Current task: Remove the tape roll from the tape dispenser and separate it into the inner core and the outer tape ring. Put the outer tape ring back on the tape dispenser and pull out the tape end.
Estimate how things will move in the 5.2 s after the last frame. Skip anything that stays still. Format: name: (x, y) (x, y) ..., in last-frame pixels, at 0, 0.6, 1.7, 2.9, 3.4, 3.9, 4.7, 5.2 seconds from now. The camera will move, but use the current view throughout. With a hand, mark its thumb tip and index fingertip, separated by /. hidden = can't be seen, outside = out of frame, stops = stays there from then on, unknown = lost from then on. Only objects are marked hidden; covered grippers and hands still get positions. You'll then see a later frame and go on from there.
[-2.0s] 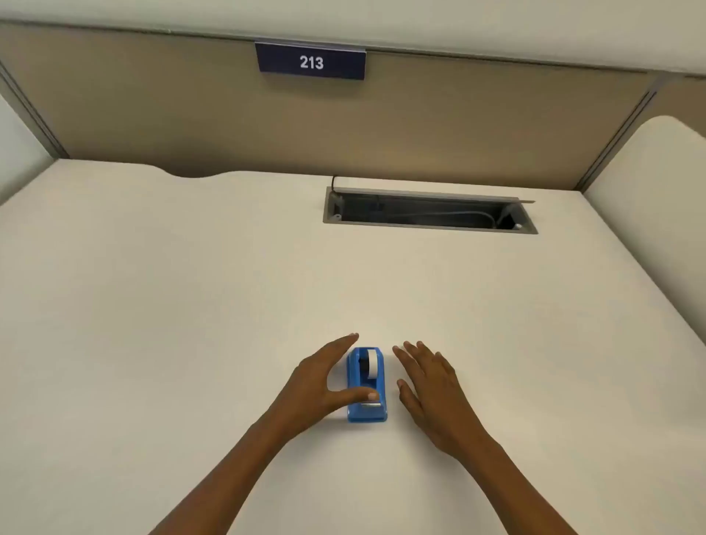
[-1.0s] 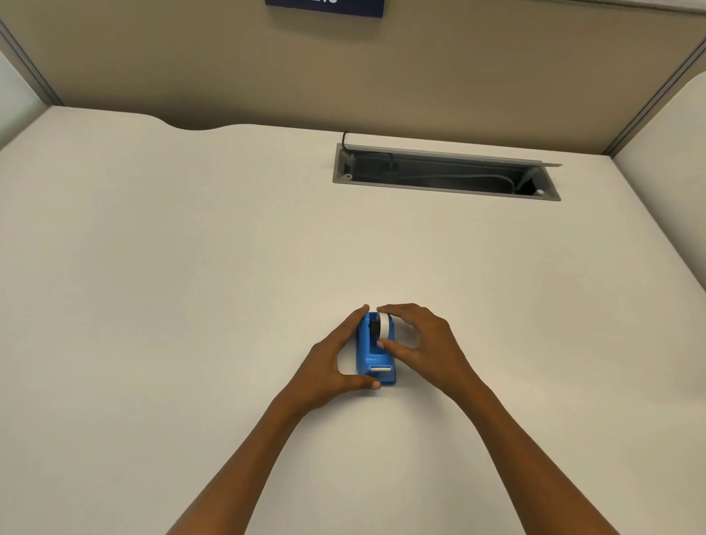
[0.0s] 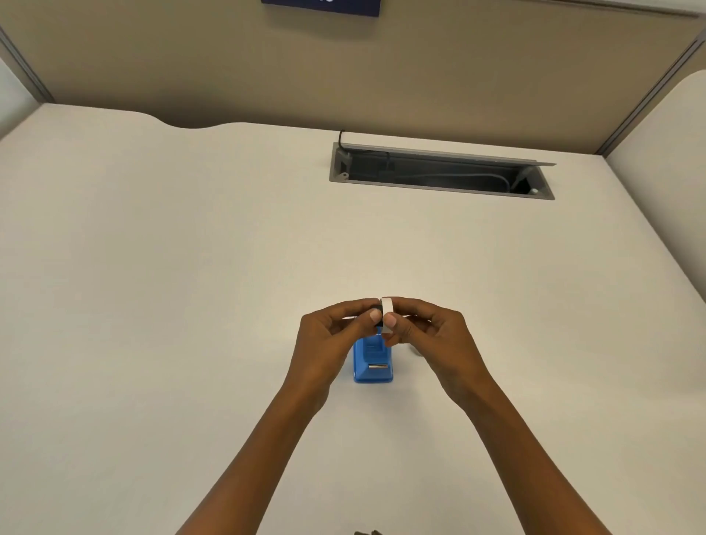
small white tape ring: (387, 310) (383, 308) (382, 265) (373, 270) stops
black plastic inner core: (379, 312) (367, 308) (361, 310) (377, 321) (399, 328) (392, 329) (374, 322) (373, 320)
larger beige tape roll: (416, 349) (416, 349) (416, 349) (434, 348) (411, 328) (401, 331) (374, 320) (373, 315)
left hand: (378, 311)/(380, 298) (358, 297)/(374, 301) (352, 303)/(360, 299) (369, 320)/(374, 311) (394, 335)/(390, 316) (394, 338)/(390, 321) (372, 330)/(370, 307) (366, 335)/(356, 305)
right hand: (387, 317)/(381, 300) (380, 321)/(383, 290) (376, 281)/(381, 254) (443, 367)/(417, 334) (410, 344)/(406, 306) (399, 349)/(395, 314) (373, 344)/(372, 299) (373, 334)/(373, 297)

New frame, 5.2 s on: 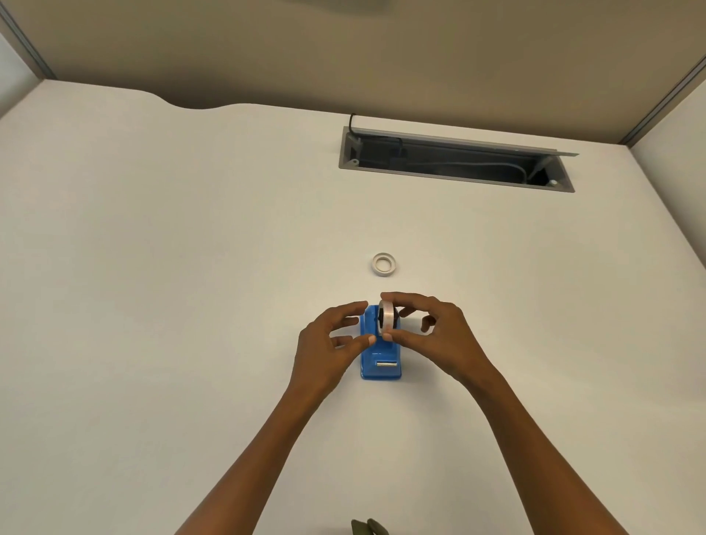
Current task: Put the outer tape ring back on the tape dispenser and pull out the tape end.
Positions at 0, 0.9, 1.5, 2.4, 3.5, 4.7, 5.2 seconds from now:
right hand: (382, 332)/(384, 293) (378, 331)/(378, 297) (394, 324)/(390, 312) (379, 325)/(378, 302) (380, 323)/(378, 309) (380, 318)/(379, 306) (377, 305)/(379, 300)

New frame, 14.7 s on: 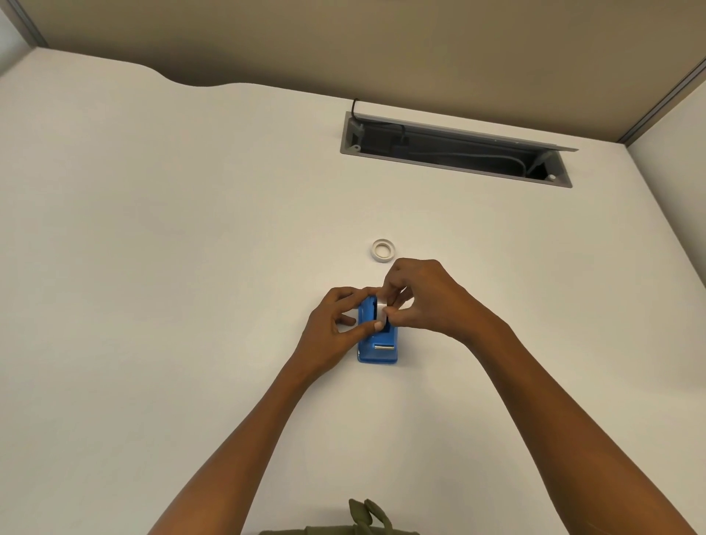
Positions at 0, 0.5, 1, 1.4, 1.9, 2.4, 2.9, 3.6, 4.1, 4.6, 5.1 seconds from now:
right hand: (387, 311)/(383, 302) (382, 311)/(383, 302) (383, 307)/(384, 304) (380, 308)/(381, 302) (384, 304)/(385, 301) (391, 288)/(385, 284) (384, 299)/(383, 298) (379, 312)/(380, 301) (379, 316)/(384, 307) (388, 308)/(385, 304) (378, 308)/(383, 303)

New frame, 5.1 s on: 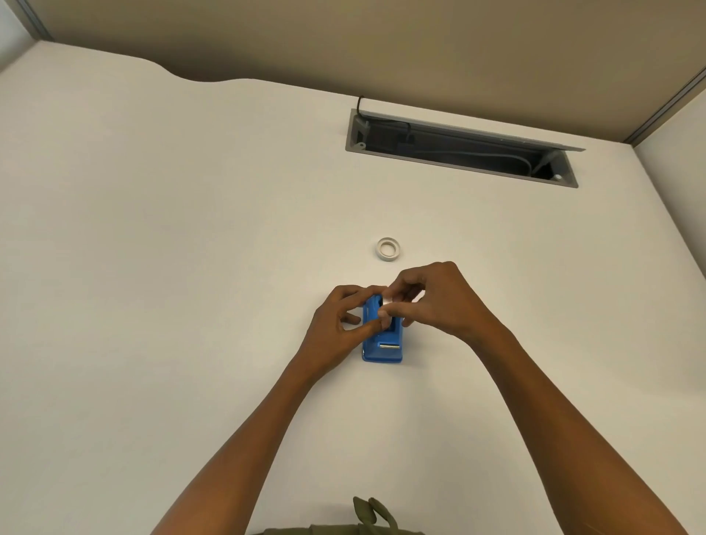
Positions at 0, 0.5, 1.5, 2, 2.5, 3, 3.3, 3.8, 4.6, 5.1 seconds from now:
left hand: (382, 316)/(378, 285) (383, 318)/(380, 285) (381, 318)/(378, 285) (383, 317)/(379, 285) (385, 316)/(382, 283) (384, 317)/(378, 285) (385, 317)/(381, 285) (386, 321)/(380, 280) (398, 359)/(384, 276) (398, 359)/(389, 284)
right hand: (384, 307)/(389, 302) (389, 306)/(387, 304) (391, 309)/(389, 303) (399, 281)/(391, 287) (388, 302)/(386, 299) (390, 290)/(390, 294) (386, 297)/(387, 298) (390, 291)/(390, 294) (397, 321)/(397, 315) (396, 325)/(399, 316)

